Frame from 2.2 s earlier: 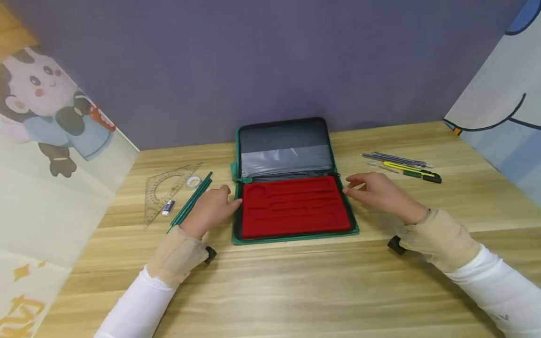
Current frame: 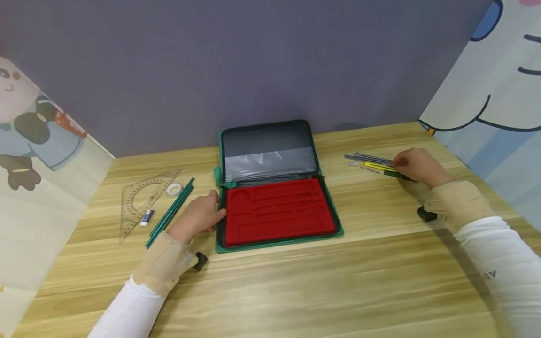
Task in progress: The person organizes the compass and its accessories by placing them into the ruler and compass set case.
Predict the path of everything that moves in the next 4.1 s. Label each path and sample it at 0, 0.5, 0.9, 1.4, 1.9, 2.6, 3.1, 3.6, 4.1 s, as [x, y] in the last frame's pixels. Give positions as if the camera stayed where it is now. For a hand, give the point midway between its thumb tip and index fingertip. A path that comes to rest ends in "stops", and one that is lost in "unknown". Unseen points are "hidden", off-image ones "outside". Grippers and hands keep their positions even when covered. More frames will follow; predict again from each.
yellow and black utility knife: [386, 168] [387, 167] [385, 167] [383, 168] [380, 167] [365, 166] [343, 169] [320, 175] [297, 180]
right hand: [400, 166] [402, 171] [401, 170] [397, 172] [394, 171] [378, 169] [357, 172] [336, 176] [311, 180]

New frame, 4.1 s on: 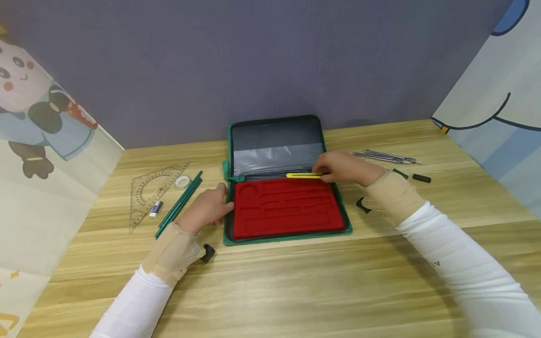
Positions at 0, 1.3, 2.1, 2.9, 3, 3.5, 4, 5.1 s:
yellow and black utility knife: [309, 176] [294, 183] stops
right hand: [321, 176] [304, 183] [305, 184] [310, 181] [314, 178] [346, 162] [366, 160] [366, 159]

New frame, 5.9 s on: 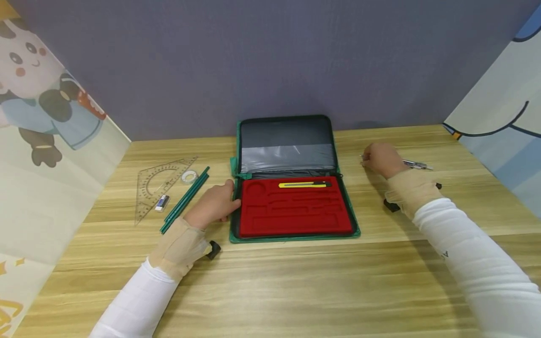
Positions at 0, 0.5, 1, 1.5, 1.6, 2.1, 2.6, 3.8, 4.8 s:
small silver pencil sharpener: [363, 162] [356, 166] [351, 166] [353, 166] [353, 167] [351, 167] [349, 169] [336, 170] [308, 174]
right hand: [367, 163] [362, 165] [362, 165] [360, 166] [361, 166] [358, 166] [355, 168] [339, 172] [310, 178]

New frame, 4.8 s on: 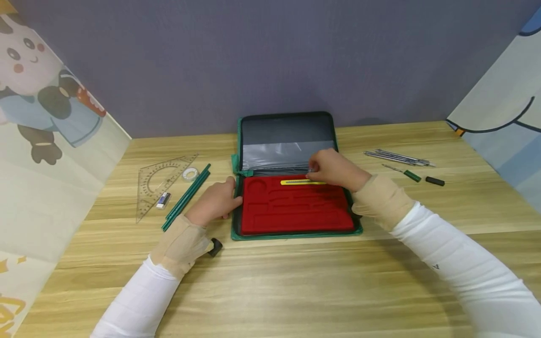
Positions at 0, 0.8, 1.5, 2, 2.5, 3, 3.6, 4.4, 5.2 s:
small silver pencil sharpener: [310, 171] [284, 178] [277, 181] stops
right hand: [312, 175] [287, 183] [278, 184] [276, 185] [275, 185] [275, 185] [278, 184] [330, 165] [384, 160]

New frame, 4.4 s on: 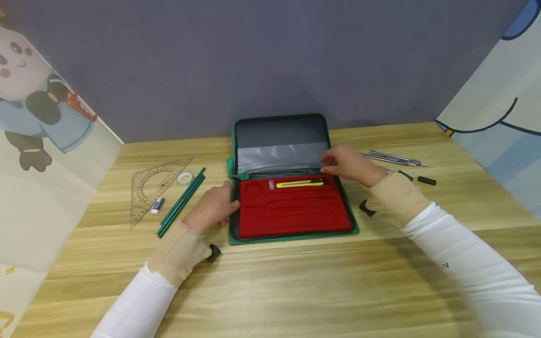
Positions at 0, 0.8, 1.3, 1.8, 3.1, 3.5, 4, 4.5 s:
silver drafting compass: [397, 158] [397, 158] [397, 158] [397, 158] [394, 158] [394, 158] [390, 156] [383, 154]
right hand: [324, 167] [377, 161] [402, 155] [412, 157] [410, 160] [410, 161] [407, 159] [399, 156]

